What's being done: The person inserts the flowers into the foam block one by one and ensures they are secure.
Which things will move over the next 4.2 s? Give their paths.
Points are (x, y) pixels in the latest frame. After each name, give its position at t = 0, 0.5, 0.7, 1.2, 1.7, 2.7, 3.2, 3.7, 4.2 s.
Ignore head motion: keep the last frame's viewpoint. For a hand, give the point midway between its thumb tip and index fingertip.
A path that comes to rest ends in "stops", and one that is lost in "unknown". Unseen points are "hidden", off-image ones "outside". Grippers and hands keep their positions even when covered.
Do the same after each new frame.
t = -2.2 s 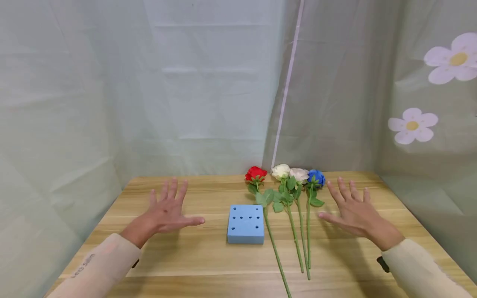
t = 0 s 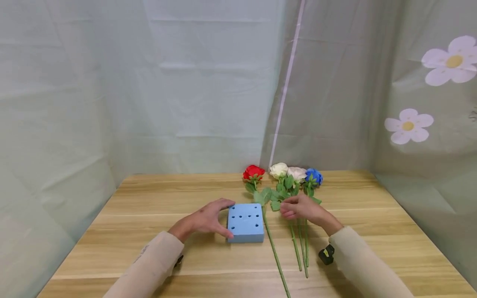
red rose: (264, 212) (264, 212) (264, 212) (264, 212) (263, 212) (266, 208) (273, 197) (277, 186) (274, 169)
right hand: (274, 204) (267, 208) (265, 209) (260, 212) (258, 212) (258, 210) (265, 199) (268, 186) (267, 172)

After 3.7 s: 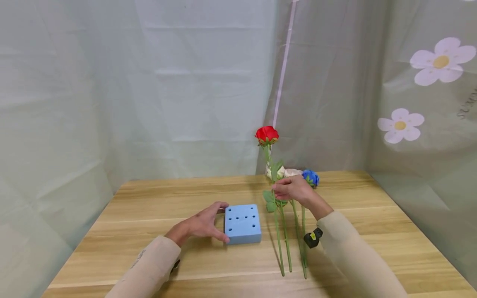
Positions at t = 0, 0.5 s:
red rose: (274, 187) (269, 170)
right hand: (265, 187) (263, 173)

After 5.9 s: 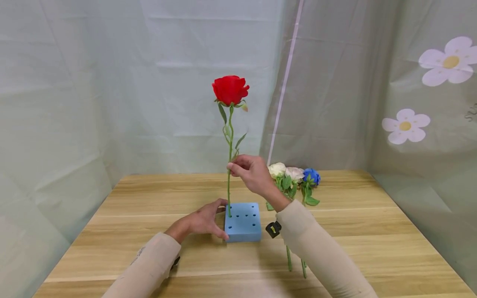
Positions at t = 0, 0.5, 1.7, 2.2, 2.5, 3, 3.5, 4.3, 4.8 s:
right hand: (219, 167) (224, 170) (225, 172) (219, 172) (219, 172) (217, 173) (222, 176) (244, 185) (257, 191)

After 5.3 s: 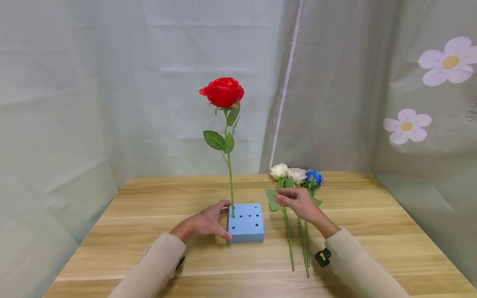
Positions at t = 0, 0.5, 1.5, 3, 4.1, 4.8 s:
cream white rose: (285, 212) (285, 212) (285, 212) (282, 211) (278, 197) (276, 187)
right hand: (270, 196) (278, 197) (280, 202) (274, 207) (269, 195) (268, 186)

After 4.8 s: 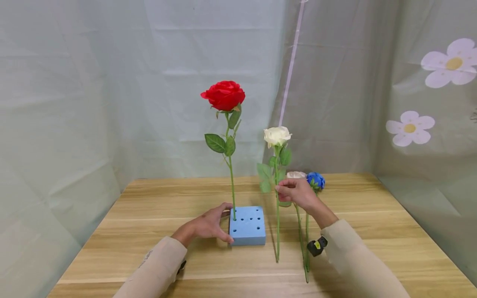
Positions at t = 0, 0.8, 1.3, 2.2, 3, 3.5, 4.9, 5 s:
cream white rose: (277, 190) (275, 173) (269, 162) (259, 151) (251, 155) (251, 157) (243, 166) (243, 166)
right hand: (269, 189) (266, 176) (261, 167) (250, 160) (242, 164) (240, 167) (233, 179) (233, 180)

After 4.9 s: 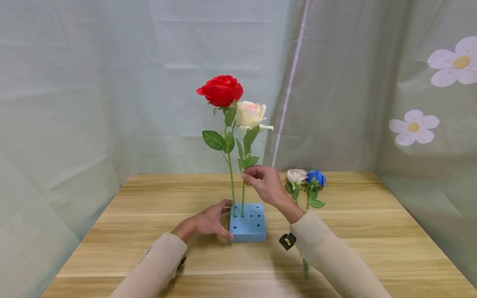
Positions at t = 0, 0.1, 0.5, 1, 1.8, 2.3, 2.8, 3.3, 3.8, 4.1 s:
right hand: (234, 176) (234, 177) (235, 178) (234, 179) (242, 181) (257, 185) (270, 186) (279, 187) (286, 193) (287, 197)

